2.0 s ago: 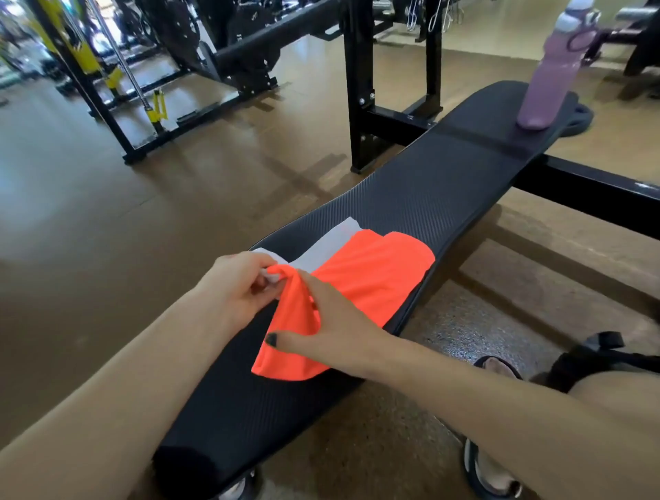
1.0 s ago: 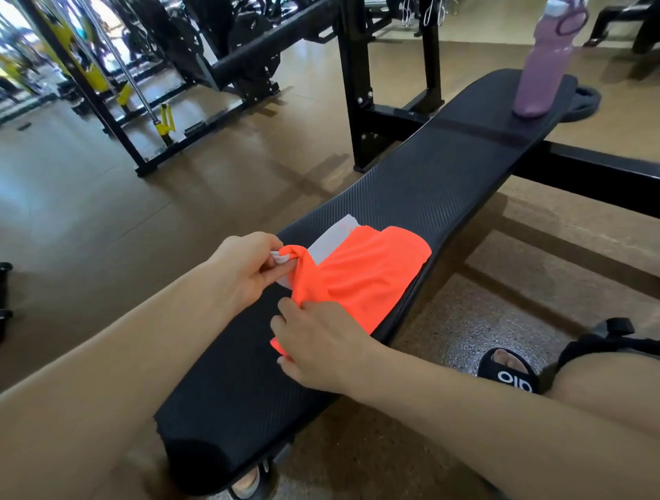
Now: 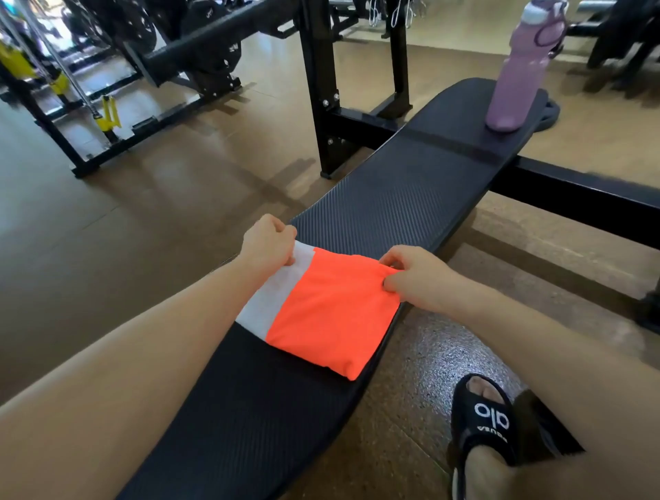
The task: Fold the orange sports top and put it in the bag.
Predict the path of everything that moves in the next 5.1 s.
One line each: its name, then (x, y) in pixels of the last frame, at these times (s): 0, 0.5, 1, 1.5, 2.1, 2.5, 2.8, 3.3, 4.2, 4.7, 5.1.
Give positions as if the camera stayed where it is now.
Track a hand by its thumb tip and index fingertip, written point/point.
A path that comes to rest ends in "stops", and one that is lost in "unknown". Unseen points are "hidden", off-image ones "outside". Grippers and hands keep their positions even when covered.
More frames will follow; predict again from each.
orange sports top with grey band: (325, 307) (327, 304) (324, 305) (299, 341) (314, 428) (424, 426) (571, 496) outside outside outside outside
left hand: (285, 232)/(283, 241) (343, 334)/(341, 295) (340, 330)/(317, 285) (294, 340)/(269, 325) (292, 426)/(271, 347) (416, 422)/(398, 312) (550, 462)/(531, 384) outside outside outside outside
right hand: (387, 282)/(377, 274) (394, 272)/(388, 265) (332, 297)/(329, 270) (323, 344)/(325, 317) (356, 412)/(338, 403) (512, 431)/(475, 405) outside outside outside outside outside

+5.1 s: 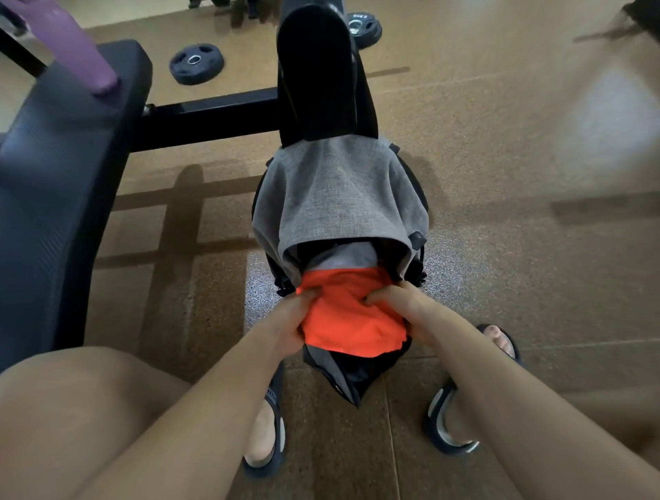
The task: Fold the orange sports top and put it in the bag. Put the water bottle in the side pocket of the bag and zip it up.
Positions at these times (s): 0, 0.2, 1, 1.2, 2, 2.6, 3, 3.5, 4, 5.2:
orange sports top with grey band: (351, 302) (350, 289) (337, 310) stops
purple water bottle: (67, 41) (67, 41) (67, 41) (67, 41) (67, 41) (58, 27) (34, 54) (35, 140) (296, 261) (494, 174)
grey and black backpack: (340, 237) (340, 237) (347, 249) (344, 254) stops
left hand: (325, 289)/(331, 290) (329, 267)/(344, 280) (290, 295)/(282, 294) (217, 242)/(209, 221) (102, 210)/(47, 176) (93, 207)/(42, 170) (94, 210)/(40, 176) (100, 207)/(59, 145) (328, 347)/(323, 243) (519, 219)/(483, 151)
right hand: (360, 301)/(365, 290) (365, 284)/(370, 274) (373, 290)/(385, 281) (254, 303)/(266, 304) (60, 119)/(97, 94) (63, 81)/(104, 59) (58, 128)/(88, 105) (74, 242)/(94, 191) (350, 368)/(331, 264) (442, 300)/(417, 262)

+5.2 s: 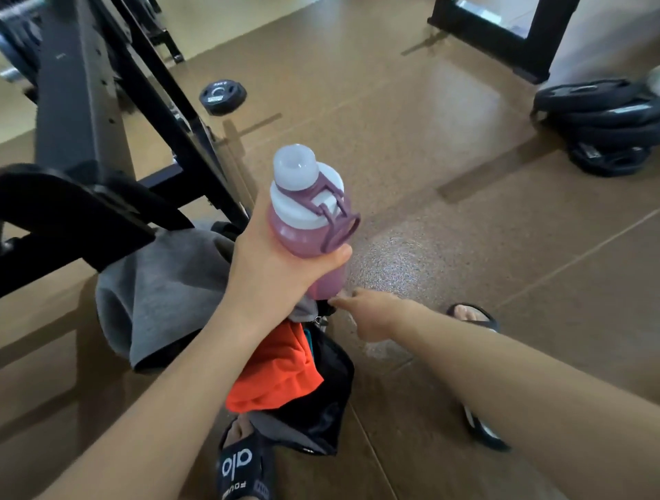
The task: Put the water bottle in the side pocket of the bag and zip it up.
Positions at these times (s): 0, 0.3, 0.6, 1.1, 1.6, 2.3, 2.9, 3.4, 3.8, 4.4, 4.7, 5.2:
purple water bottle: (310, 222) (295, 232) (316, 273) (367, 431) (374, 423) (435, 487) outside (396, 430) (402, 396) (364, 387) stops
grey and black backpack: (211, 320) (187, 310) (215, 322) (248, 364) (260, 369) (262, 401) (263, 404) (256, 393) (258, 376) (262, 367) (257, 363) (244, 366)
left hand: (352, 250)/(307, 198) (332, 277)/(297, 219) (352, 314)/(324, 242) (373, 415)/(383, 345) (357, 380)/(372, 343) (418, 460)/(417, 375) (392, 470)/(392, 423) (362, 419)/(369, 374) (373, 405)/(387, 361) (386, 425)/(375, 400) (375, 420)/(366, 418) (355, 432)/(343, 436)
right hand: (360, 323)/(329, 296) (336, 316)/(327, 303) (371, 332)/(362, 328) (425, 381)/(410, 372) (439, 392)/(427, 380) (419, 403)/(437, 397) (410, 406)/(454, 405) (440, 398)/(439, 401) (428, 392)/(429, 392) (414, 380)/(414, 381) (409, 384)/(406, 371) (377, 397)/(372, 392)

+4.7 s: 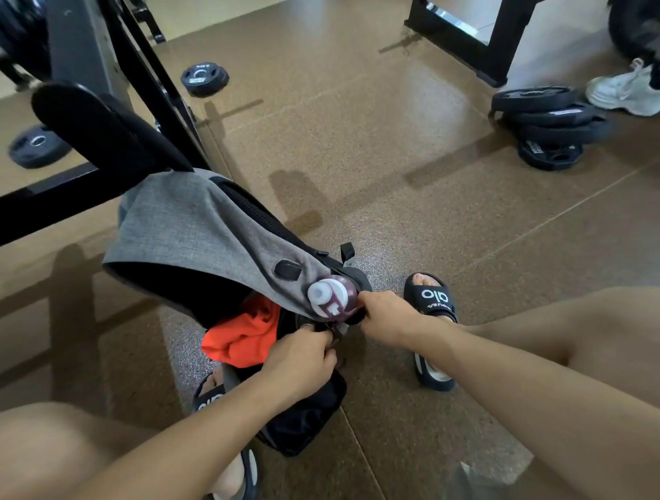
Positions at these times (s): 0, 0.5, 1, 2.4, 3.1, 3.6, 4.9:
grey and black backpack: (235, 280) (225, 285) (233, 287) (227, 290) (228, 284) (226, 287) (221, 287)
left hand: (334, 346)/(327, 347) (317, 354)/(307, 355) (294, 348)/(305, 342) (309, 360)/(279, 332) (291, 353)/(271, 339) (282, 330)/(291, 320) (295, 333)/(289, 327)
right hand: (365, 320)/(363, 312) (338, 332)/(334, 330) (326, 339)/(319, 338) (293, 323)/(295, 314) (314, 356)/(315, 343) (298, 319)/(305, 311) (306, 317)/(307, 320)

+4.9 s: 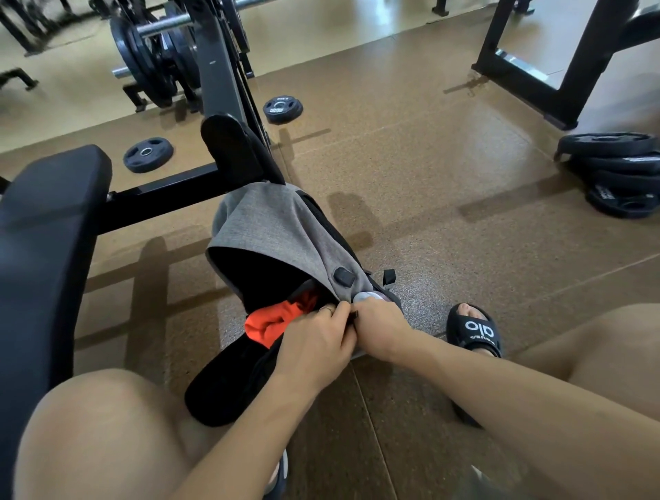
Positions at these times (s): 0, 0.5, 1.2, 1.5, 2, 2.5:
grey and black backpack: (289, 280) (293, 276) (272, 273) (280, 280) (262, 265) (256, 263)
left hand: (346, 330)/(342, 324) (264, 268)/(263, 281) (277, 253)/(274, 268) (172, 253)/(182, 256) (182, 276)/(194, 283) (157, 296)/(170, 298)
right hand: (356, 320)/(355, 323) (363, 306)/(369, 302) (292, 275)/(304, 269) (307, 259)/(324, 261) (285, 261)/(282, 238) (209, 272)/(207, 271)

